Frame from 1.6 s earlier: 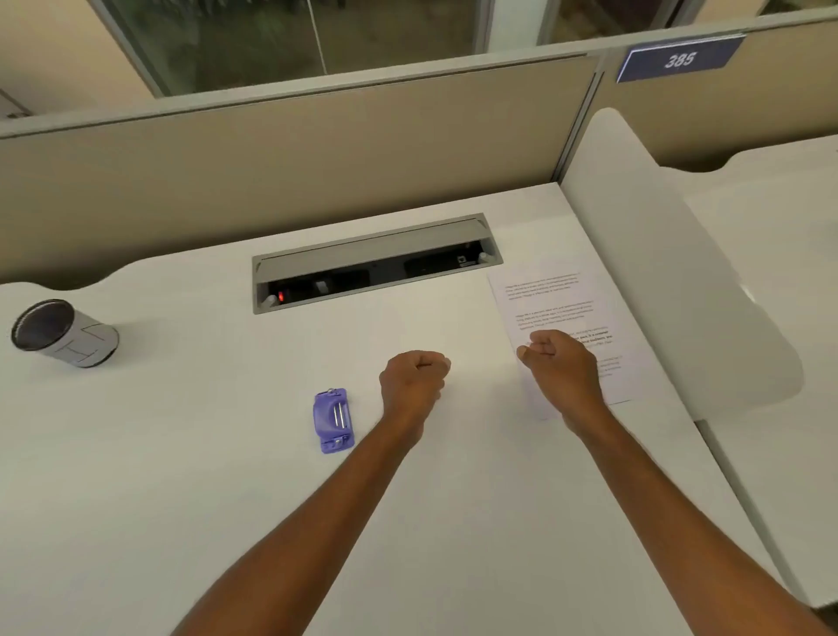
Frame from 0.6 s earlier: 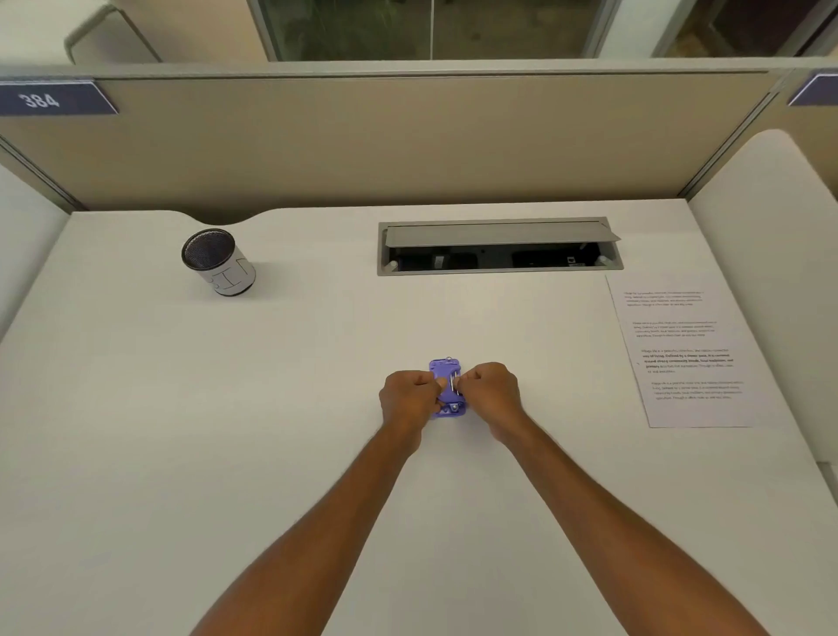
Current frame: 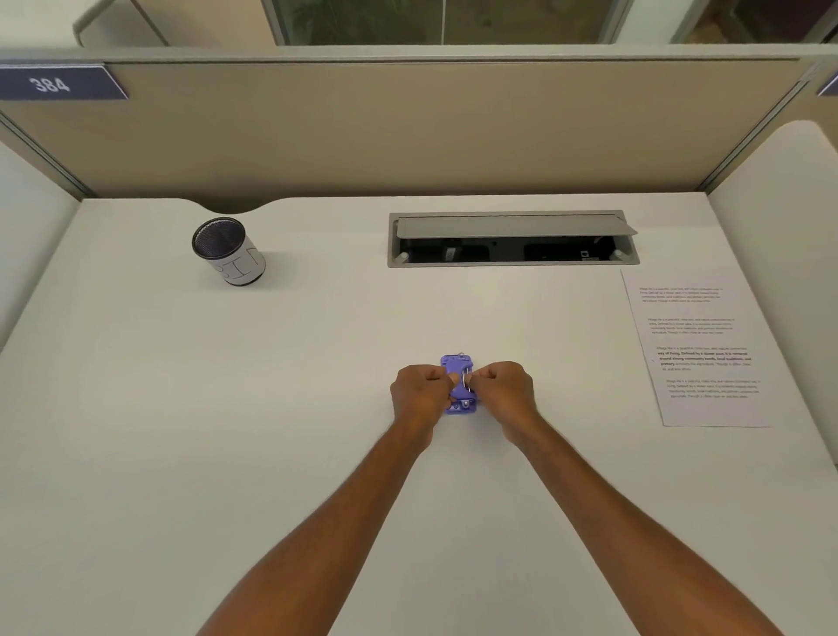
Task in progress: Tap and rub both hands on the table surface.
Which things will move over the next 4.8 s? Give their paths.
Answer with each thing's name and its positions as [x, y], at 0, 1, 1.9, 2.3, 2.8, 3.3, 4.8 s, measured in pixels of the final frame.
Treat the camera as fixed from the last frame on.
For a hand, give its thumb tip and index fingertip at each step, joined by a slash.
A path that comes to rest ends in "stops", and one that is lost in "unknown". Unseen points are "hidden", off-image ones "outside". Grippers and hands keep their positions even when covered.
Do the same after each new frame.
purple hole punch: [458, 383] [280, 370] [215, 391] stops
left hand: [449, 379]/[447, 393] [257, 368]/[267, 375] [194, 385]/[195, 377] [261, 382]/[263, 366] [422, 416]/[412, 375] [448, 390]/[453, 352] [439, 371]/[443, 352]
right hand: [475, 384]/[485, 393] [293, 371]/[292, 382] [227, 391]/[219, 396] [306, 405]/[309, 389] [448, 449]/[469, 407] [451, 432]/[470, 389] [485, 395]/[492, 376]

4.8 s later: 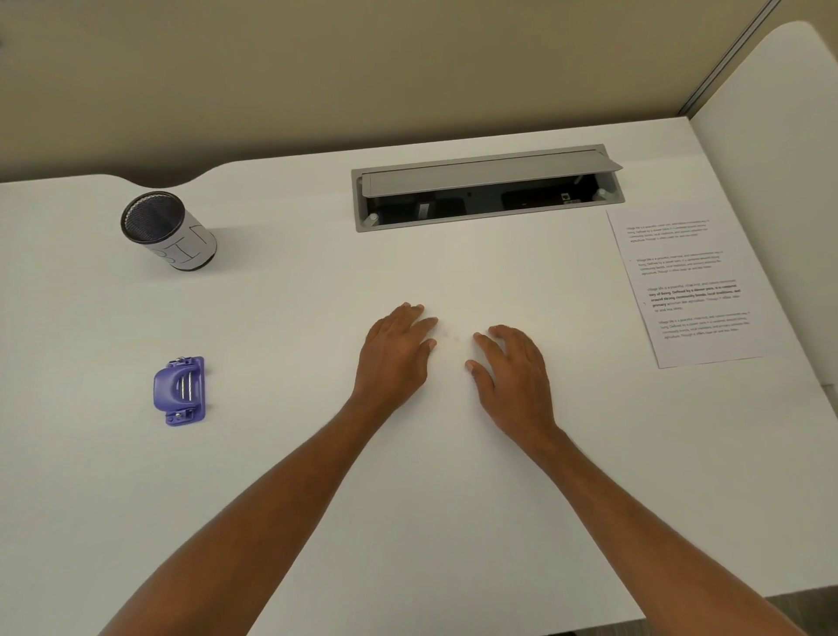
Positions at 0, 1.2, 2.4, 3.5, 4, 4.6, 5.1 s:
left hand: [427, 340]/[429, 319] [436, 330]/[435, 319] [444, 332]/[444, 337] [428, 329]/[431, 338] [435, 324]/[437, 327] [433, 331]/[429, 330] [419, 326]/[419, 333]
right hand: [478, 360]/[483, 339] [465, 325]/[470, 338] [486, 336]/[486, 335] [483, 338]/[485, 337] [485, 339]/[485, 338] [486, 340]/[485, 338] [488, 333]/[487, 332]

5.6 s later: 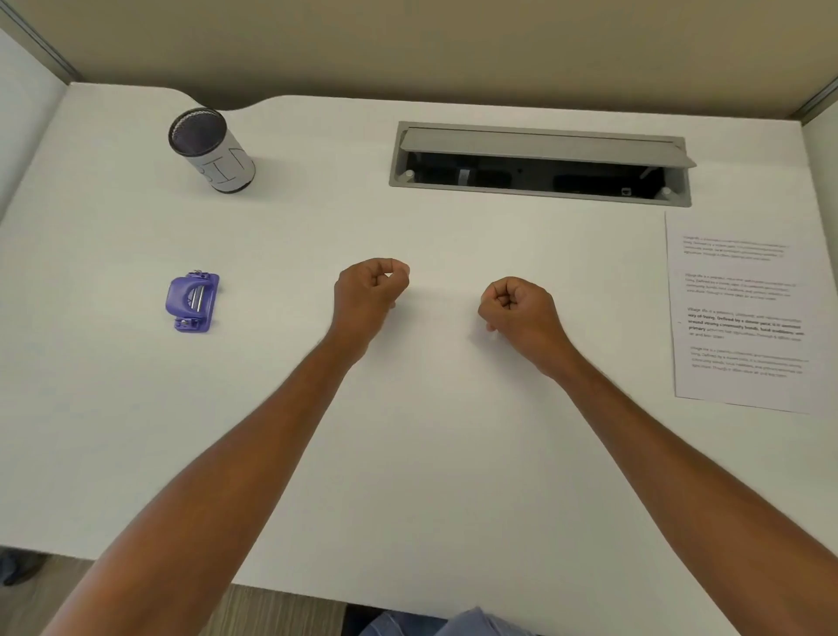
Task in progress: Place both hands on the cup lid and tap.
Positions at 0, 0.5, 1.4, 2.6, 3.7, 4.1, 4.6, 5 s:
left hand: [405, 271]/[409, 276] [273, 206]/[281, 216] [168, 129]/[179, 139] [294, 163]/[300, 167] [424, 296]/[418, 310] [425, 290]/[428, 293] [420, 304]/[426, 305] [411, 300]/[411, 305]
right hand: [487, 309]/[486, 309] [356, 209]/[353, 210] [205, 115]/[209, 124] [358, 129]/[348, 127] [531, 288]/[522, 278] [526, 293]/[518, 282] [524, 299]/[517, 285] [520, 301]/[513, 286]

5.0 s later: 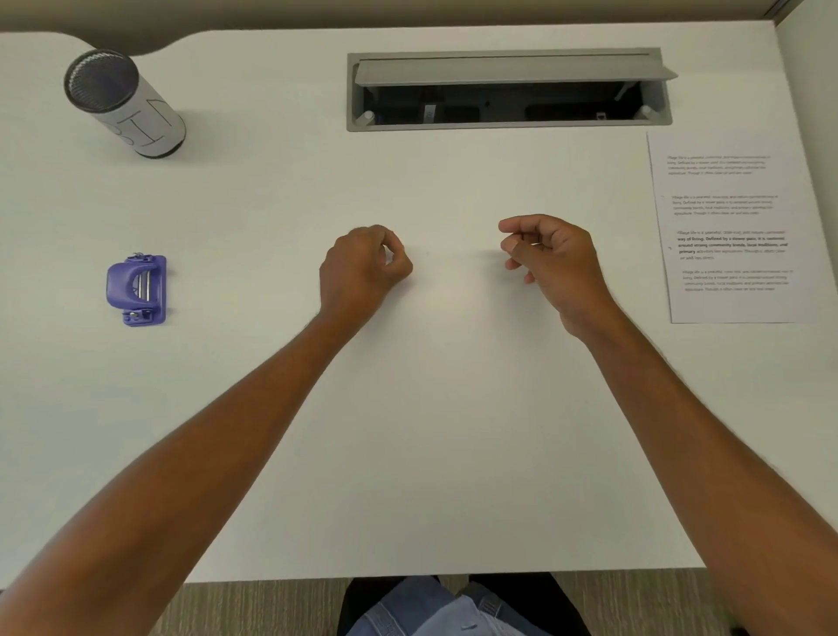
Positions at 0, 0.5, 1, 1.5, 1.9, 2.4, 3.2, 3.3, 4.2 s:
left hand: [393, 258]/[394, 263] [390, 250]/[387, 240] [375, 256]/[366, 240] [374, 255]/[365, 237] [373, 256]/[366, 238] [297, 202]/[289, 182] [13, 98]/[10, 67] [16, 102]/[13, 72] [45, 98]/outside
right hand: [512, 244]/[503, 228] [447, 247]/[443, 252] [447, 240]/[447, 251] [438, 250]/[445, 249] [472, 225]/[466, 224] [375, 161]/[377, 163] [72, 53]/[77, 54] [77, 57]/[84, 58] [83, 44]/[93, 15]

